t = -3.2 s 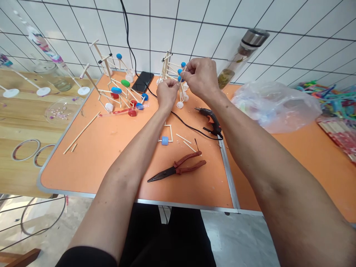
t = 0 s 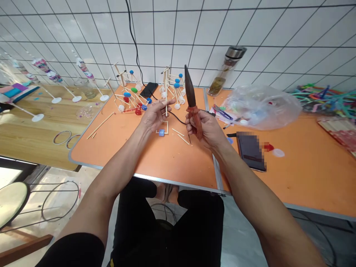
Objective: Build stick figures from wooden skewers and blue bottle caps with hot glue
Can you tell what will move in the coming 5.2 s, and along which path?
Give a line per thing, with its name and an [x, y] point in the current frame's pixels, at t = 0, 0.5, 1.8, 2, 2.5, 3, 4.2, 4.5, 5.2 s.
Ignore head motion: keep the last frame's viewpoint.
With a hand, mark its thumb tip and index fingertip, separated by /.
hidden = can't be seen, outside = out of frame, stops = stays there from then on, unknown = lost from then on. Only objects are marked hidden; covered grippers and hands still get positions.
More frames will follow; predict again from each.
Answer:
red-handled long-nose pliers: [193, 110] [180, 113] [187, 114] [188, 114] [186, 115] stops
wooden skewer: [166, 101] [177, 107] [178, 112] [178, 115] [177, 116] stops
left hand: [170, 101]/[167, 103] [182, 110]/[177, 112] [182, 110]/[179, 114] [181, 112]/[179, 114] [180, 113]/[178, 114] [179, 114]/[179, 116] stops
right hand: [188, 117]/[188, 117] [182, 114]/[178, 122] [188, 123]/[185, 120] [189, 123]/[185, 121] [191, 124]/[185, 121] [193, 124]/[185, 120] [191, 122]/[186, 118] stops

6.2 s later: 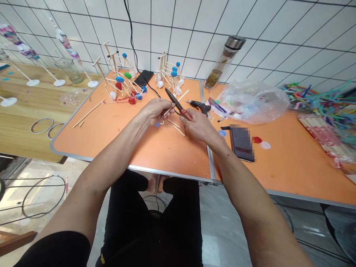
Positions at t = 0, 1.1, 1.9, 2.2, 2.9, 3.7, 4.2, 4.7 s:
red-handled long-nose pliers: [181, 109] [175, 130] [162, 145] stops
wooden skewer: [169, 110] [148, 93] [156, 92] [157, 91] [159, 78] [167, 74] [169, 77] [170, 77]
left hand: [176, 106]/[174, 107] [148, 80]/[146, 84] [160, 88]/[156, 86] [161, 92]/[157, 86] [163, 79]/[159, 79] [171, 75]/[167, 77] [174, 77]/[168, 79] [174, 81]/[168, 80]
right hand: [181, 117]/[183, 121] [176, 138]/[184, 136] [190, 120]/[186, 123] [186, 121]/[182, 123] [186, 116]/[182, 118] stops

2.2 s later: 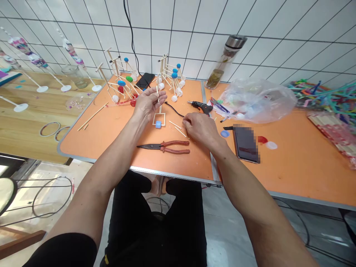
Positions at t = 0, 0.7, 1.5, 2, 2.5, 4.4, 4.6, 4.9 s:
wooden skewer: [157, 93] [159, 80] [168, 76] [169, 79] [170, 79] hidden hidden [166, 79]
left hand: [162, 93]/[157, 88] [163, 81]/[159, 82] [172, 77]/[167, 79] [175, 78]/[168, 81] [175, 83]/[169, 82] unknown

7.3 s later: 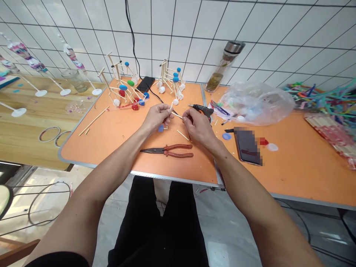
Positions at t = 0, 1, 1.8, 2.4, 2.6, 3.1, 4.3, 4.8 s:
wooden skewer: [171, 108] [161, 100] [164, 101] [166, 101] [169, 104] [181, 109] stops
short wooden stick: [177, 115] [171, 107] [174, 109] [176, 110] [177, 112] [185, 118] [184, 118] hidden
short wooden stick: [183, 135] [183, 135] [183, 119] [185, 114] [184, 115] [192, 108] [190, 109] [184, 116]
left hand: [176, 109]/[172, 110] [166, 101]/[163, 105] [167, 102]/[166, 107] [171, 103]/[167, 108] [174, 106]/[170, 110] [183, 112]/[180, 114] [184, 113]/[180, 115] [191, 111]/[181, 117]
right hand: [185, 119]/[182, 120] [183, 130]/[182, 133] [182, 123]/[181, 117] [183, 108]/[185, 116] [182, 111]/[186, 117] [187, 106]/[189, 113] [188, 107]/[185, 114] [178, 114]/[180, 125]

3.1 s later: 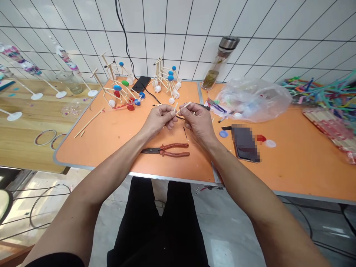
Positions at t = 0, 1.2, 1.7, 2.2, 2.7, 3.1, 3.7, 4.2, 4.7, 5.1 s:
wooden skewer: [175, 108] [174, 110] [175, 109] [177, 112] [171, 109] [171, 108] [179, 103] [181, 97] [181, 95] [193, 90]
short wooden stick: [185, 106] [184, 107] [180, 115] [182, 127] [184, 116] [179, 118] [183, 114] [182, 112] [183, 111] [197, 106]
left hand: [178, 110]/[174, 113] [179, 111]/[174, 114] [185, 109]/[176, 116] [188, 114]/[176, 122] [173, 98]/[167, 108] [170, 98]/[165, 106] [185, 111]/[178, 111] [192, 128]/[186, 126] [190, 129]/[186, 133] [185, 121]/[181, 122]
right hand: [180, 105]/[184, 111] [181, 106]/[180, 112] [171, 113]/[175, 124] [176, 109]/[179, 114] [182, 103]/[186, 112] [176, 107]/[180, 114] [181, 104]/[185, 110] [186, 99]/[186, 107] [186, 96]/[189, 105] [197, 90]/[199, 102]

